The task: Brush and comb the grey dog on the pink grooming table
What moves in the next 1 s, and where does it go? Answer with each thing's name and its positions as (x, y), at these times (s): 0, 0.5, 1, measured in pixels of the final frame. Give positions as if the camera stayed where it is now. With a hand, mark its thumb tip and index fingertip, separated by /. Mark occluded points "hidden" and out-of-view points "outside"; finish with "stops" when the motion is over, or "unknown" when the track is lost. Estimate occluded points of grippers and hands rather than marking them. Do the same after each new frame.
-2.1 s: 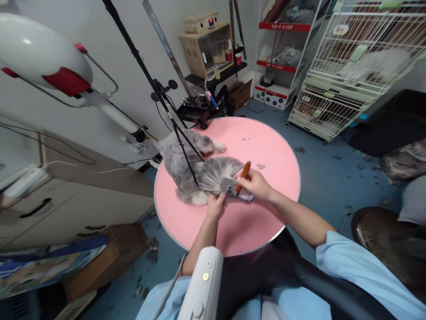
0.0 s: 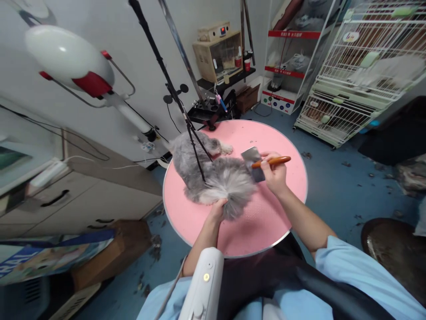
slicker brush with orange wooden handle: (261, 164) (247, 163) (255, 167)
right hand: (252, 168)/(252, 169) (239, 166)/(239, 166) (259, 159)/(257, 163)

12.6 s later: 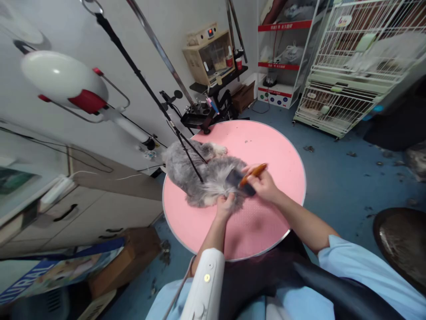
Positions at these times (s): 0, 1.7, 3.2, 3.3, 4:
slicker brush with orange wooden handle: (246, 180) (238, 179) (228, 160) (234, 156) (278, 170)
left hand: (237, 191)/(236, 193) (223, 180)/(227, 184) (237, 187)/(232, 192) (238, 188)/(233, 192) (229, 181)/(229, 185)
right hand: (245, 173)/(244, 171) (249, 162)/(248, 163) (225, 160)/(227, 158) (231, 159)/(232, 155) (276, 168)/(274, 167)

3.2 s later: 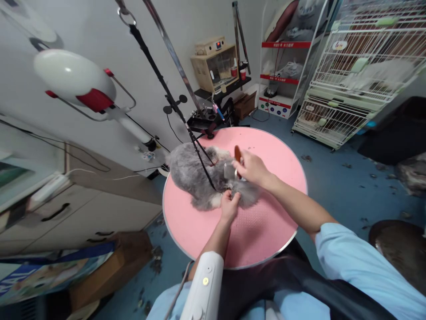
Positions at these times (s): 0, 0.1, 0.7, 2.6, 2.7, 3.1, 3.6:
slicker brush with orange wooden handle: (235, 164) (241, 161) (282, 177) (237, 183) (249, 154) (234, 163) (244, 156)
left hand: (241, 192)/(235, 197) (242, 193)/(236, 197) (232, 186)/(232, 189) unknown
right hand: (232, 165)/(234, 163) (238, 164)/(239, 160) (281, 175)/(278, 174) (238, 173)/(240, 169) (246, 159)/(246, 156) (232, 168)/(233, 165) (238, 164)/(239, 161)

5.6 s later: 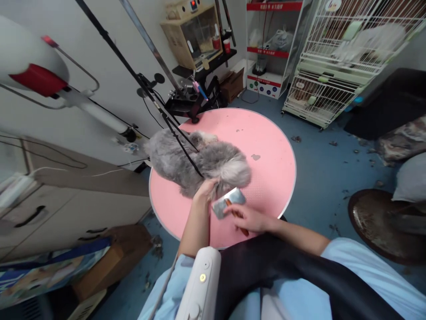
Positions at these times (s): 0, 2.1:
slicker brush with orange wooden handle: (231, 206) (233, 216)

